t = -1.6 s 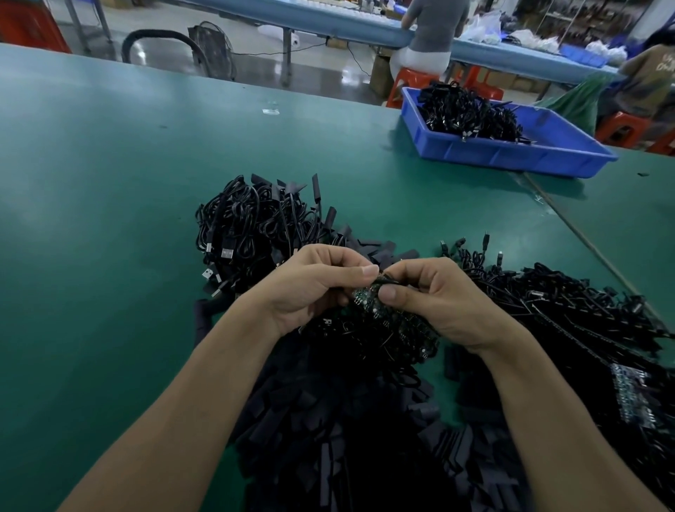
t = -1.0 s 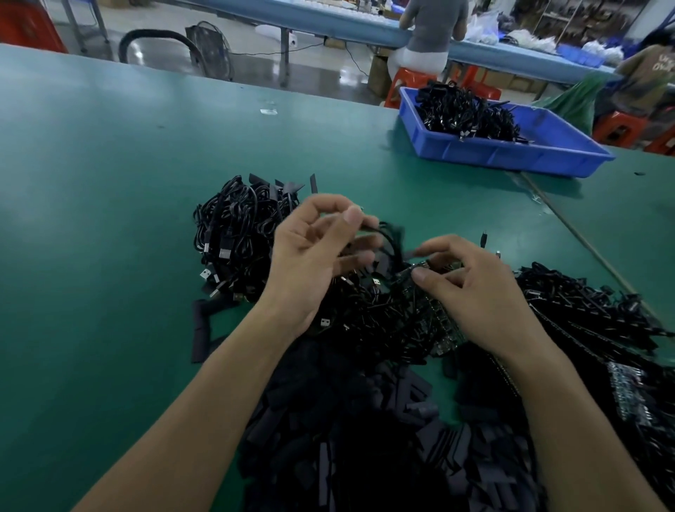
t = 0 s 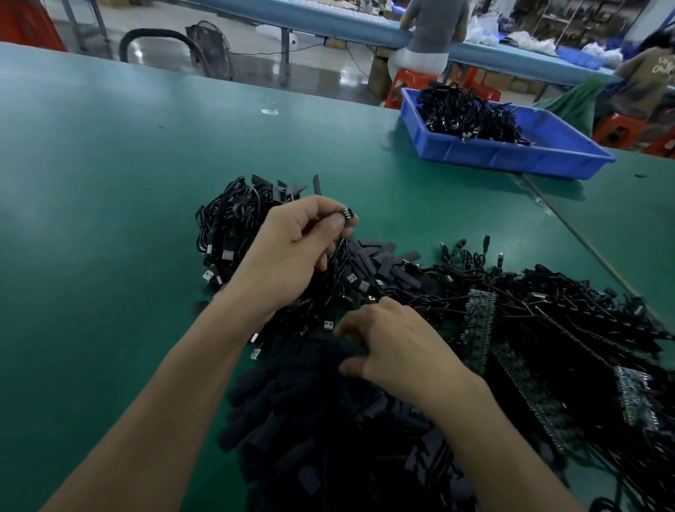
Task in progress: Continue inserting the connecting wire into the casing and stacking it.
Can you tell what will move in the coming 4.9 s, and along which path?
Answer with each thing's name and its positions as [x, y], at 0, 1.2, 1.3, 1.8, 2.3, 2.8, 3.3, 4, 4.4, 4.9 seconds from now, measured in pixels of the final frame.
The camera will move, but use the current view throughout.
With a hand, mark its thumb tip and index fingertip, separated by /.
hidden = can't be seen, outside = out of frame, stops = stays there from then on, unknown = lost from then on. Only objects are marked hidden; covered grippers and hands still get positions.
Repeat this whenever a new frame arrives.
black USB cable with small circuit board: [337, 248] [346, 248] [347, 249] [352, 262] [363, 261] [367, 262] [365, 262] [363, 278] stops
black sleeve casing: hidden [378, 297] [382, 296] [373, 309] [405, 269] [410, 269] [401, 267] [397, 274] stops
left hand: [333, 220]/[350, 224] [333, 231]/[352, 225] [335, 231]/[354, 226] [339, 253]/[352, 243] [344, 255]/[363, 251] [350, 256]/[368, 254] [348, 256]/[365, 256] [353, 267]/[372, 265] [371, 266]/[361, 271] [365, 276]/[369, 275]
right hand: [334, 359]/[331, 323] [370, 300]/[366, 297] [370, 303]/[369, 290] [354, 321]/[346, 307] [386, 270]/[388, 247] [391, 263]/[392, 247] [383, 272]/[388, 246] [381, 279]/[379, 255] [385, 275]/[381, 259] [387, 279]/[383, 258]

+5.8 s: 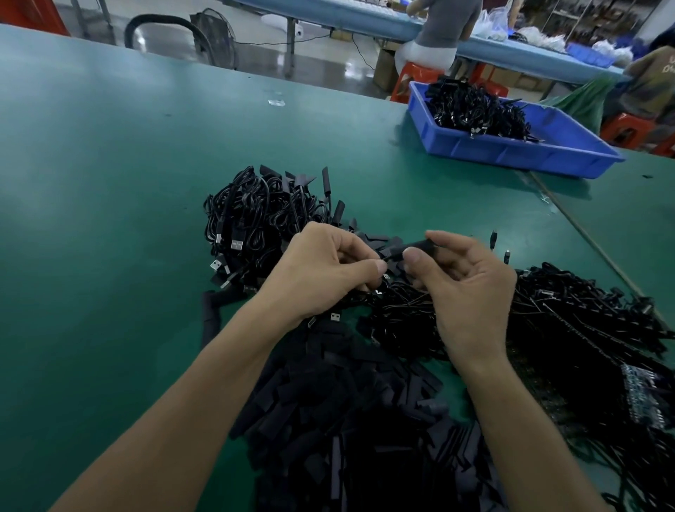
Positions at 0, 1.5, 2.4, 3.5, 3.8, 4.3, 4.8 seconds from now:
black USB cable with small circuit board: [378, 277] [345, 203] hidden hidden hidden hidden hidden
black sleeve casing: [409, 250] [349, 152] hidden hidden hidden hidden hidden
black USB cable with small circuit board: hidden hidden [411, 271] [351, 241] [353, 231] [345, 223] [353, 227]
circuit board strip with attached black cables: hidden [452, 307] [438, 308] [476, 295] [481, 303] [493, 323] [493, 323]
left hand: [380, 267]/[378, 276] [343, 195]/[338, 210] [415, 254]/[413, 255] [344, 162]/[348, 172] [351, 191]/[376, 195] [337, 213]/[349, 205] [353, 226]/[351, 216]
right hand: [407, 249]/[428, 228] [454, 278]/[451, 275] [417, 270]/[430, 244] [470, 248]/[470, 245] [403, 272]/[397, 260] [321, 359]/[327, 334] [322, 354]/[312, 340]

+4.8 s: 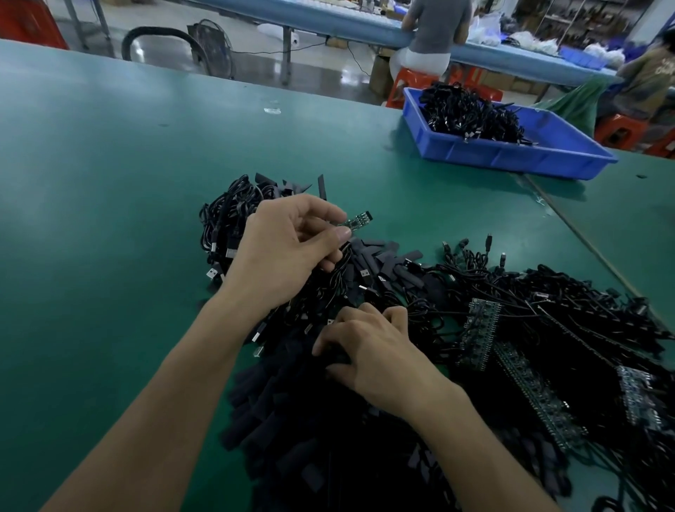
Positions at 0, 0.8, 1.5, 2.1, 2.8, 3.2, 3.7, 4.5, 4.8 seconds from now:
black USB cable with small circuit board: [346, 234] [357, 248] [370, 255] [371, 261] [373, 273] stops
black sleeve casing: hidden [396, 275] [420, 263] [417, 264] [414, 272] [412, 275] [408, 270] stops
left hand: [346, 233]/[344, 223] [354, 246]/[353, 240] [357, 259]/[364, 250] [362, 263]/[372, 256] [362, 270]/[372, 264] [365, 268]/[373, 263] [374, 265]/[365, 264] [372, 265]/[365, 284] [370, 261]/[363, 281]
right hand: [318, 361]/[308, 347] [383, 283]/[381, 266] [402, 257]/[403, 242] [395, 258]/[400, 241] [400, 279]/[392, 256] [398, 279]/[390, 264] [389, 272]/[385, 254] [401, 270]/[393, 258] [398, 268]/[390, 259]

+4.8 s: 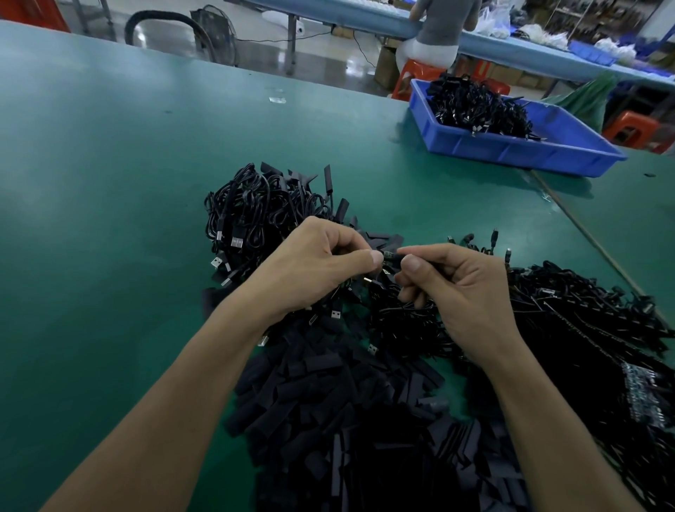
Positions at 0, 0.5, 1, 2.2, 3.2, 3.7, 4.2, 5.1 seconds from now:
black sleeve casing: [418, 261] [423, 265] [416, 267] [425, 274] [418, 275] [416, 276] [420, 275] [410, 249]
left hand: [378, 253]/[370, 273] [382, 250]/[374, 275] [381, 260]/[368, 279] [385, 260]/[374, 286] [384, 264]/[373, 287] [383, 262]/[369, 283] [387, 261]/[370, 283] [391, 254]/[392, 279]
right hand: [407, 260]/[399, 251] [401, 264]/[395, 247] [396, 266]/[392, 252] [396, 273]/[400, 252] [391, 271]/[395, 256] [393, 277]/[394, 253] [399, 274]/[398, 258] [409, 254]/[429, 229]

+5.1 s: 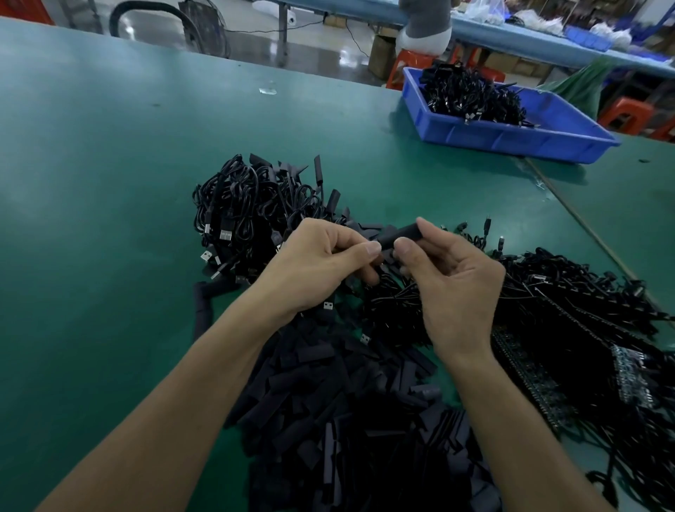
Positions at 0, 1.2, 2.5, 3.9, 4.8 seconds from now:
black USB cable with small circuit board: [371, 259] [312, 190] hidden hidden hidden
black sleeve casing: [399, 236] [333, 166] hidden hidden hidden
black USB cable with small circuit board: hidden hidden [383, 262] [335, 218] [364, 240]
circuit board strip with attached black cables: hidden [444, 304] [399, 293] [485, 331] hidden
left hand: [380, 242]/[381, 268] [301, 161]/[305, 207] [396, 256]/[384, 259] [325, 210]/[345, 189] [360, 233]/[356, 233]
right hand: [397, 242]/[417, 216] [465, 287]/[460, 285] [397, 261]/[396, 252] [324, 343]/[322, 321] [399, 245]/[401, 223]

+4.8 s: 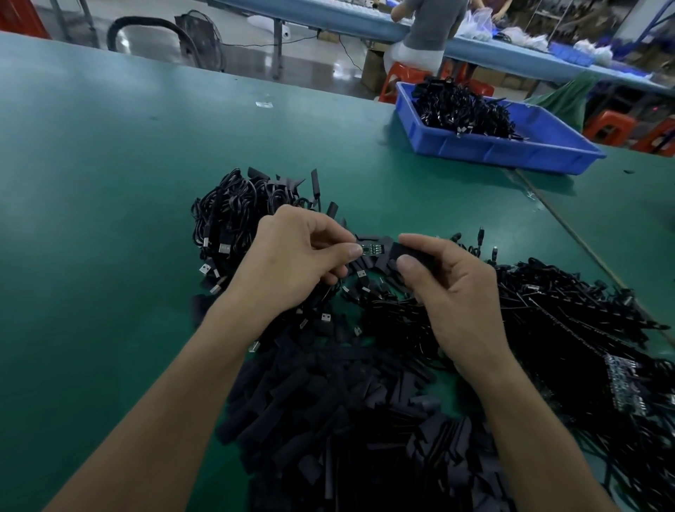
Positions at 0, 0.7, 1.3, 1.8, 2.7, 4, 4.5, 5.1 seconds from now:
black USB cable with small circuit board: [363, 253] [371, 260] [371, 260] [372, 264] [372, 275] [371, 268] [383, 271] [294, 192]
black sleeve casing: [411, 259] [418, 263] [413, 262] [414, 263] [407, 268] [395, 231] [436, 234] [288, 160]
circuit board strip with attached black cables: [484, 344] [484, 344] [484, 344] [484, 344] [484, 344] [484, 344] [487, 335] [490, 326]
left hand: [359, 247]/[355, 247] [372, 250]/[363, 258] [371, 249]/[363, 260] [369, 258]/[368, 262] [375, 262]/[371, 280] [381, 244]/[382, 259] [393, 285]/[390, 277] [308, 185]/[298, 189]
right hand: [398, 258]/[399, 237] [399, 255]/[401, 242] [393, 258]/[399, 239] [396, 267]/[396, 245] [389, 271]/[386, 251] [387, 241]/[414, 209] [432, 234]/[449, 224] [470, 318]/[473, 294]

